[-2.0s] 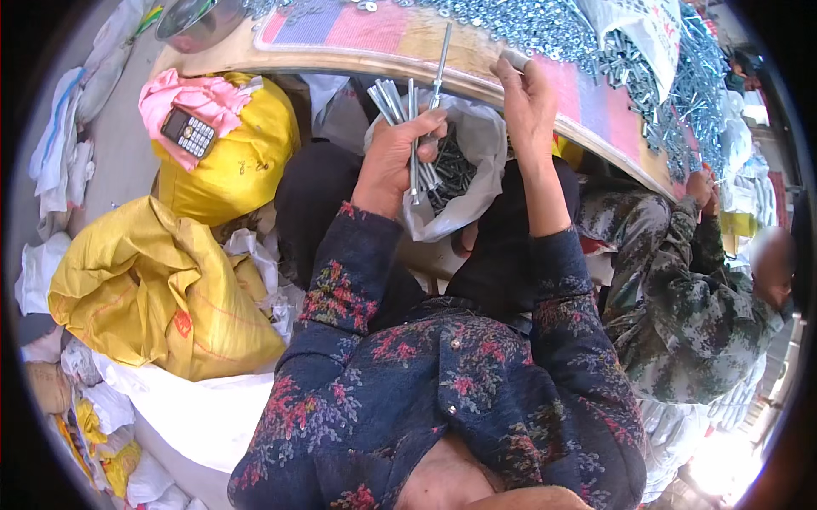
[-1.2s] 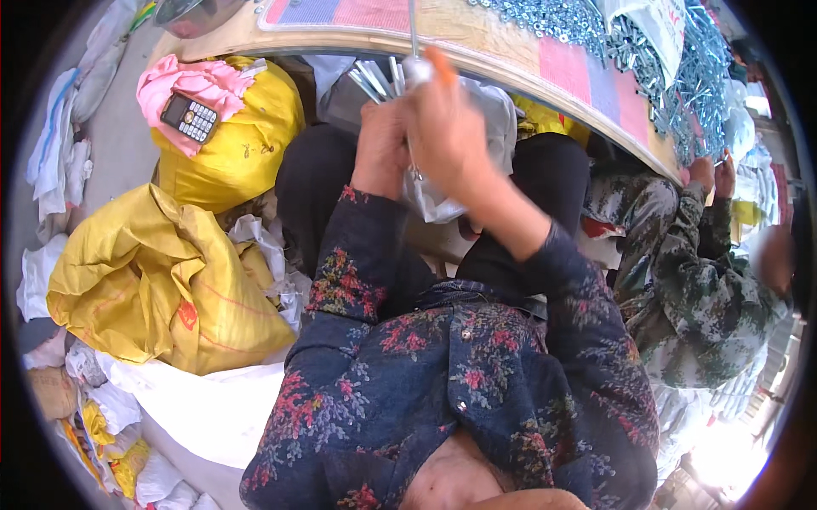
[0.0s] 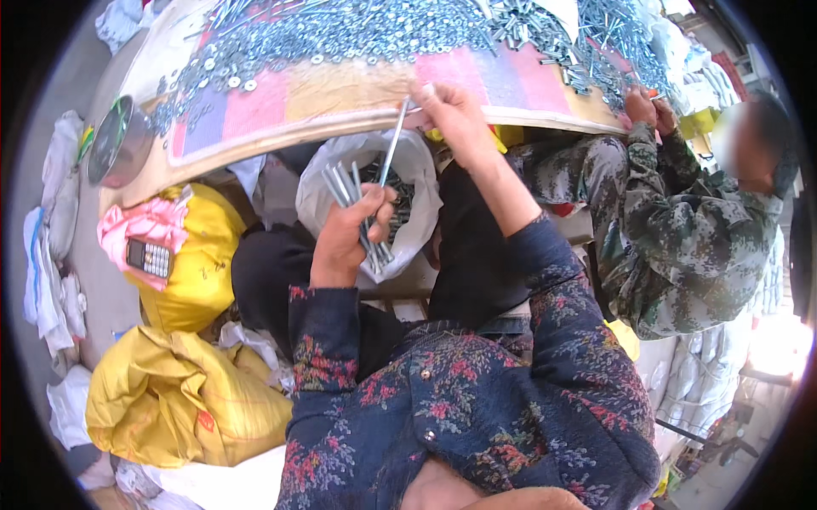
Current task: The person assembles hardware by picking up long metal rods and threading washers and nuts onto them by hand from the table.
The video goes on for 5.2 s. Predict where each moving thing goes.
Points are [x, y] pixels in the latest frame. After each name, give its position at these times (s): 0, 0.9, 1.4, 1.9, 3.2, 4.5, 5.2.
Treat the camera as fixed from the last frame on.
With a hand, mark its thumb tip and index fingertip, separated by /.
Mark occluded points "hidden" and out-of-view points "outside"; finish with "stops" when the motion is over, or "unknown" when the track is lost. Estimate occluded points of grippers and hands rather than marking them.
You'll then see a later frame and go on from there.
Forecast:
bundle of long metal rods: [354, 210] [344, 201] [337, 196] [320, 204] [307, 204] [284, 202] [273, 200]
long threaded metal rod: [393, 145] [379, 135] [366, 141] [343, 149] [331, 143] [292, 145] [267, 146]
left hand: [377, 191]/[389, 197] [367, 178]/[377, 187] [365, 179]/[373, 187] [346, 184]/[354, 189] [332, 188]/[342, 196] [304, 177]/[314, 169] [283, 167]/[295, 165]
right hand: [413, 92]/[408, 104] [510, 38]/[508, 42] [426, 60]/[424, 71] [397, 74]/[413, 65] [349, 74]/[342, 76] [287, 89]/[288, 112] [280, 67]/[289, 57]

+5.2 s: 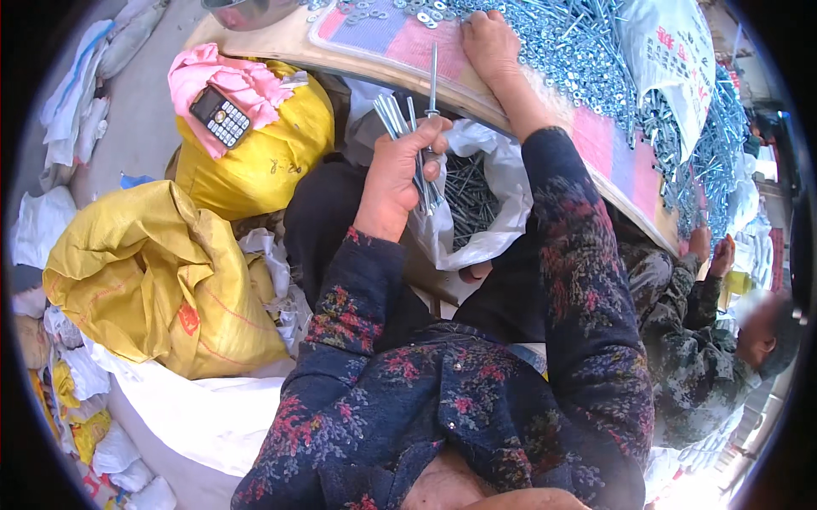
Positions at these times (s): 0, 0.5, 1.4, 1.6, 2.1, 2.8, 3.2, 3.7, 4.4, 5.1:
bundle of long metal rods: [406, 143] [457, 165] [472, 180] [471, 177] [462, 179] [464, 183] [465, 183] [445, 158] [417, 136] [436, 169]
long threaded metal rod: [433, 92] [507, 134] [517, 154] [521, 145] [514, 144] [519, 152] [515, 155] [483, 106] [461, 108] hidden
left hand: [437, 121]/[445, 125] [495, 169]/[497, 172] [509, 179]/[505, 181] [509, 175]/[504, 177] [501, 180]/[494, 179] [502, 186]/[499, 184] [502, 186]/[498, 184] [483, 152]/[480, 152] [455, 153]/[455, 150] [476, 180]/[477, 178]
right hand: [463, 30]/[474, 27] [539, 96]/[524, 96] [551, 117]/[542, 116] [578, 107]/[581, 107] [567, 93]/[581, 104] [557, 116]/[558, 123] [541, 122]/[542, 129] [472, 171]/[475, 154] [448, 188]/[451, 177] [501, 166]/[503, 172]

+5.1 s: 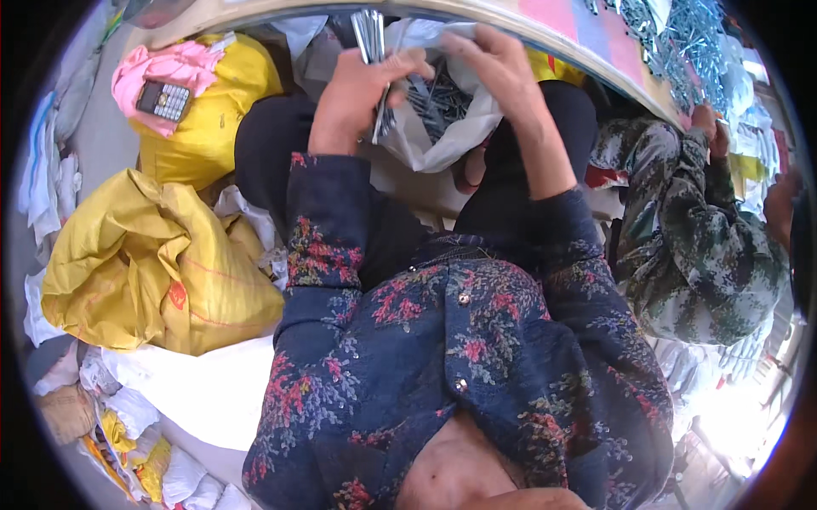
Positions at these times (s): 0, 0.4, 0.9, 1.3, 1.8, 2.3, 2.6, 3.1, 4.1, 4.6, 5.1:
bundle of long metal rods: [374, 61] [442, 88] [443, 61] [437, 60] [415, 66] [334, 61] [332, 48] [368, 49] [372, 46] [417, 68] [419, 60]
long threaded metal rod: hidden [492, 64] [498, 25] [480, 25] [460, 43] [353, 2] outside [399, 4] [404, 3] [456, 25] [466, 17]
left hand: [419, 58]/[422, 60] [473, 81]/[480, 97] [479, 53]/[486, 71] [469, 56]/[476, 70] [455, 67]/[456, 82] [359, 26]/[375, 28] [359, 19]/[372, 23] [403, 30]/[412, 32] [407, 30]/[415, 37] [458, 55]/[457, 60] [460, 54]/[458, 56]
right hand: [445, 42]/[454, 52] [524, 25]/[508, 30] [587, 5]/[593, 15] outside/[557, 1] [472, 0]/[483, 13] outside outside outside outside outside outside

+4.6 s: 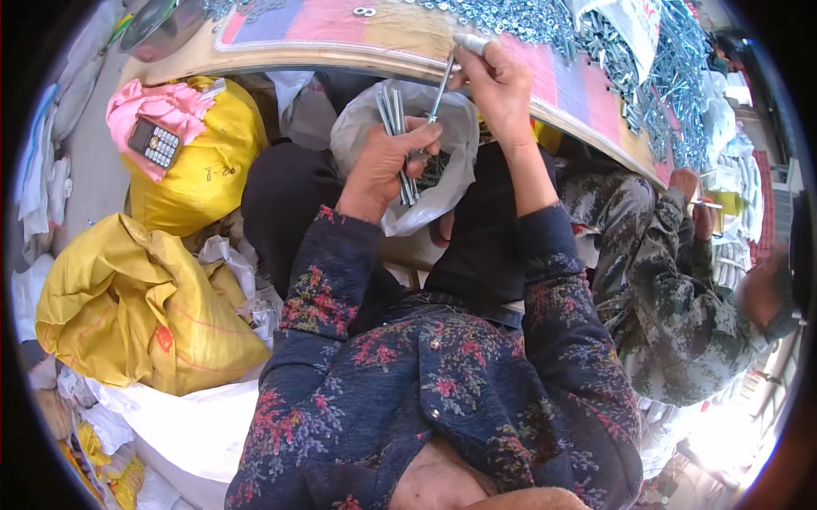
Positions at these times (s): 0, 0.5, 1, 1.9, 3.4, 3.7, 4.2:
bundle of long metal rods: [397, 138] [400, 128] [402, 130] [349, 115] [421, 161] [464, 133] [450, 103]
long threaded metal rod: [439, 94] [451, 84] [458, 90] [378, 60] hidden hidden hidden
left hand: [437, 128]/[437, 130] [440, 125]/[439, 126] [444, 129]/[439, 132] [385, 92]/[385, 93] [451, 154]/[456, 164] [498, 131]/[500, 143] [476, 95]/[482, 109]
right hand: [468, 51]/[470, 55] [532, 39]/[546, 46] [488, 50]/[492, 60] [377, 106]/[377, 90] [445, 119]/[452, 131] [571, 60]/[584, 70] [524, 84]/[517, 92]

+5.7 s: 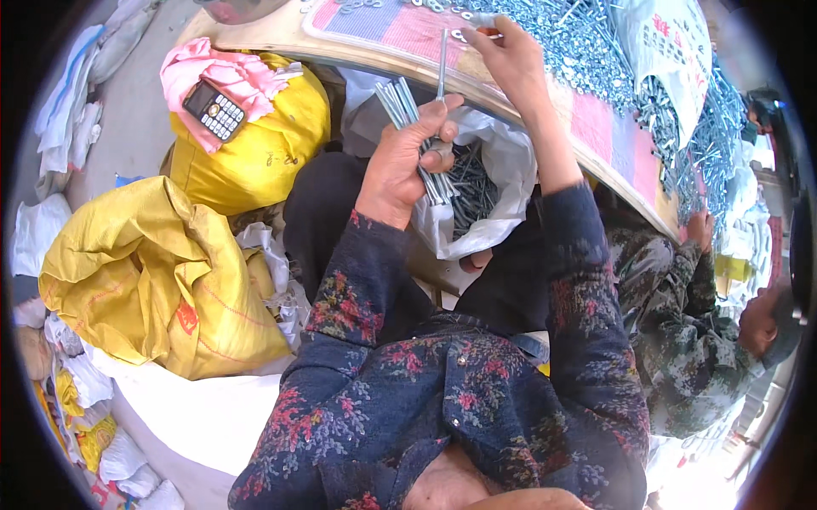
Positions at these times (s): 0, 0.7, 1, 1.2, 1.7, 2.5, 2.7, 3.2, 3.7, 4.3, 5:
bundle of long metal rods: [411, 134] [461, 148] [427, 132] [444, 132] [458, 134] [489, 171] [482, 162] [486, 164] [478, 166] [417, 114] [427, 144]
long threaded metal rod: [442, 79] [505, 111] [457, 90] [477, 97] [493, 101] [536, 141] [536, 135] [540, 136] [531, 135] [462, 84] [474, 103]
left hand: [441, 106]/[457, 105] [499, 150]/[504, 155] [463, 117]/[471, 119] [482, 125]/[486, 129] [492, 133]/[496, 138] [526, 168]/[525, 175] [521, 168]/[515, 168] [522, 167]/[517, 168] [514, 173]/[510, 173] [465, 128]/[463, 124] [468, 135]/[468, 130]
right hand: [467, 32]/[477, 46] [528, 64]/[520, 82] [480, 104]/[478, 95] [516, 39]/[524, 34] [516, 30]/[520, 28] [564, 107]/[562, 107] [607, 118]/[606, 107] [609, 103]/[608, 112] [547, 116]/[545, 126] [422, 195]/[423, 168] [488, 111]/[483, 100]

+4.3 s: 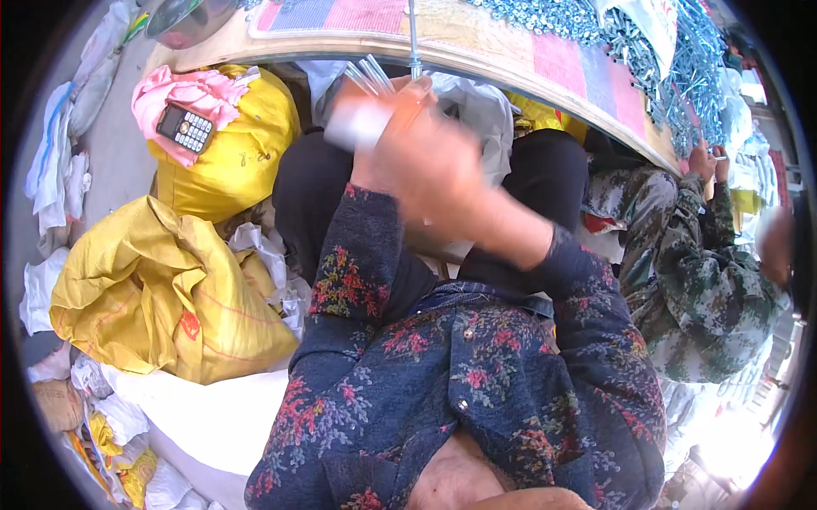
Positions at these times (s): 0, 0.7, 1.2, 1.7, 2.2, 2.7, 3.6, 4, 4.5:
bundle of long metal rods: [375, 84] [387, 108] [431, 133] [461, 140] [458, 131] [461, 124] [378, 108] [401, 104] [372, 93]
long threaded metal rod: hidden hidden hidden [509, 98] [508, 93] [511, 91] [397, 46] [432, 52] [388, 41]
left hand: [426, 87]/[423, 84] [425, 90]/[426, 86] [468, 131]/[471, 133] [490, 129]/[492, 147] [493, 128]/[496, 139] [496, 120]/[496, 137] [408, 82]/[417, 80] [438, 92]/[446, 85] [400, 65]/[409, 62]
right hand: [387, 156]/[379, 128] [437, 61]/[433, 53] [452, 106]/[456, 127] [589, 59]/[582, 71] [613, 56]/[621, 62] [572, 44]/[562, 59] [413, 5]/[431, 4] [444, 6]/[437, 19] [406, 36]/[409, 31]

